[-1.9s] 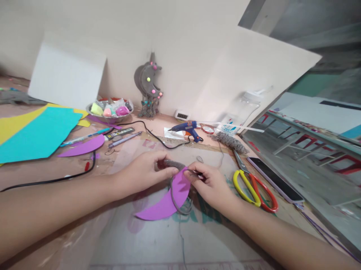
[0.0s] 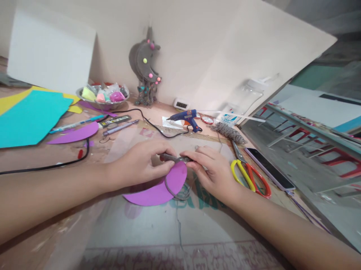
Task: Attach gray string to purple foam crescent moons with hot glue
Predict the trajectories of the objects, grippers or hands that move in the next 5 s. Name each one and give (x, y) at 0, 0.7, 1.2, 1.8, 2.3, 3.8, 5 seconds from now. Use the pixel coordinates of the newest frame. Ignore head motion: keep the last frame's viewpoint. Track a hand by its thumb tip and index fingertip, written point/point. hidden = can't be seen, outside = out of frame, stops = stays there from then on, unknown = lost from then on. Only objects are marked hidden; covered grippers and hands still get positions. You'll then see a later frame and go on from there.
small scissors: (187, 159) (187, 160) (184, 162) (190, 157) (199, 164) stops
left hand: (171, 163)/(174, 162) (171, 165)/(174, 164) (176, 168)/(173, 166) (173, 167)/(176, 165) (172, 151)/(172, 156) (170, 155)/(166, 162) (173, 147)/(165, 158)
right hand: (188, 163)/(181, 155) (187, 164)/(181, 155) (185, 167)/(179, 158) (187, 162)/(182, 153) (186, 164)/(184, 166) (187, 163)/(188, 167) (185, 163)/(186, 168)

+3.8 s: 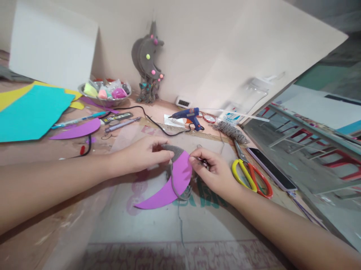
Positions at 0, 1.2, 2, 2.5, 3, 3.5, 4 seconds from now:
purple foam crescent with gray-wrapped tip: (175, 183) (172, 180) (159, 190) (159, 192) (163, 186) (167, 154) (161, 151)
gray string: (173, 185) (172, 184) (161, 189) (161, 190) (163, 186) (167, 160) (163, 153)
small scissors: (203, 163) (202, 163) (184, 159) (183, 160) (191, 152) (195, 160) (199, 171)
left hand: (173, 153)/(169, 160) (176, 145)/(168, 156) (177, 154)/(166, 162) (177, 155)/(166, 163) (175, 150)/(166, 159) (165, 125)/(160, 138) (159, 122)/(156, 132)
right hand: (190, 161)/(190, 166) (188, 161)/(189, 166) (186, 164)/(182, 154) (186, 164)/(181, 155) (191, 155)/(184, 147) (190, 160)/(178, 158) (201, 165)/(199, 171)

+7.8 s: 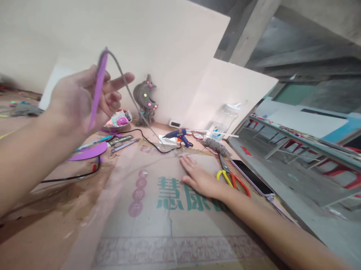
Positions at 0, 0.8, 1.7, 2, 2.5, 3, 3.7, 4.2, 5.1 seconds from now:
purple foam crescent with gray-wrapped tip: hidden (106, 92) (114, 113) (117, 116) (145, 161) (149, 163) (153, 165) (152, 167) (157, 158)
gray string: hidden (134, 95) (145, 113) (147, 118) (164, 159) (165, 162) (167, 165) (168, 165) (168, 171)
translucent plastic sheet: (164, 210) (162, 208) (158, 212) (164, 183) (165, 186) (165, 193) (162, 201) stops
right hand: (182, 179)/(180, 161) (160, 187)/(160, 165) (165, 215)/(148, 197) (166, 179)/(157, 163) (190, 205)/(170, 211) (190, 211)/(174, 182) (173, 178)/(171, 182) (175, 171)/(170, 165) (180, 166)/(178, 169)

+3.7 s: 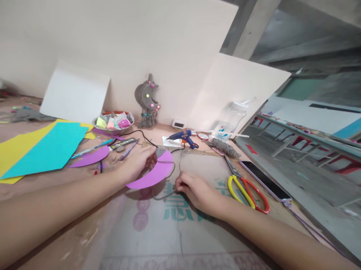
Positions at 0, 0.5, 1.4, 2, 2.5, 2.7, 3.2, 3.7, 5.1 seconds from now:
purple foam crescent with gray-wrapped tip: (158, 173) (157, 174) (162, 165) stops
gray string: (172, 171) (174, 171) (174, 178) (176, 177) (173, 179) (172, 181) (171, 172) (173, 172) (174, 177)
left hand: (157, 148)/(152, 155) (162, 151)/(157, 159) (169, 187)/(169, 188) (174, 184)/(172, 188) (174, 185)/(172, 188) (175, 186)/(172, 188) (168, 167)/(167, 176) (169, 168)/(168, 176) (173, 175)/(171, 181)
right hand: (179, 185)/(177, 190) (181, 178)/(176, 171) (186, 172)/(185, 176) (188, 172)/(186, 171) (174, 189)/(173, 182) (175, 187)/(172, 186) (213, 145)/(213, 154) (196, 161)/(197, 162) (181, 173)/(182, 175)

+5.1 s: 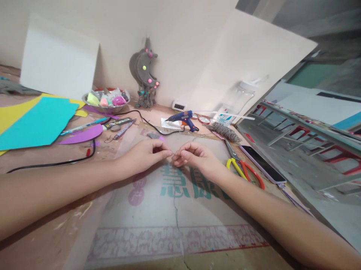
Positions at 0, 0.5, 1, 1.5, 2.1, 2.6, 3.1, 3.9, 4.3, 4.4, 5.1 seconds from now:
gray string: (173, 155) (171, 153) (173, 150) (173, 151) (174, 157) (157, 150) (159, 146) (154, 145) (156, 147) (156, 147) (158, 150)
left hand: (172, 154)/(170, 160) (171, 149)/(165, 157) (171, 147)/(166, 155) (169, 153)/(175, 145) (174, 162)/(172, 163) (153, 123)/(156, 131) (159, 130)/(160, 141) (185, 161)/(190, 172) (173, 145)/(177, 146) (169, 140)/(172, 140) (158, 134)/(157, 136)
right hand: (181, 152)/(181, 154) (192, 141)/(191, 147) (181, 154)/(181, 161) (182, 153)/(181, 158) (177, 160)/(176, 164) (186, 145)/(186, 150) (202, 132)/(199, 135) (187, 164)/(176, 156) (201, 156)/(203, 171) (210, 161)/(211, 179) (195, 164)/(191, 169)

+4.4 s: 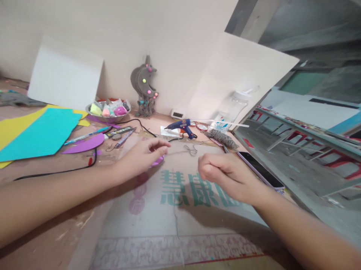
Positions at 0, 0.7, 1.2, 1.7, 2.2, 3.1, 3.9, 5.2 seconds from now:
purple foam crescent with gray-wrapped tip: (158, 160) (165, 155) (173, 161) (168, 159) (171, 161) (174, 169) (170, 170) (166, 168)
gray string: (156, 156) (157, 158) (172, 158) (176, 160) (174, 162) (179, 170) (173, 172) (169, 170)
blue hot glue gun: (182, 124) (182, 124) (182, 124) (182, 124) (182, 124) (181, 125) (201, 130) (192, 158)
left hand: (168, 149)/(171, 149) (157, 142)/(157, 144) (163, 146)/(157, 154) (158, 144)/(151, 152) (162, 141)/(155, 152) (164, 149)/(156, 160) (163, 146)/(153, 155) (161, 145)/(153, 154)
right hand: (206, 168)/(208, 186) (193, 171)/(190, 177) (178, 147)/(172, 138) (215, 151)/(208, 147) (173, 159)/(177, 166) (177, 131)/(180, 131) (192, 136)/(194, 143) (185, 164)/(190, 167)

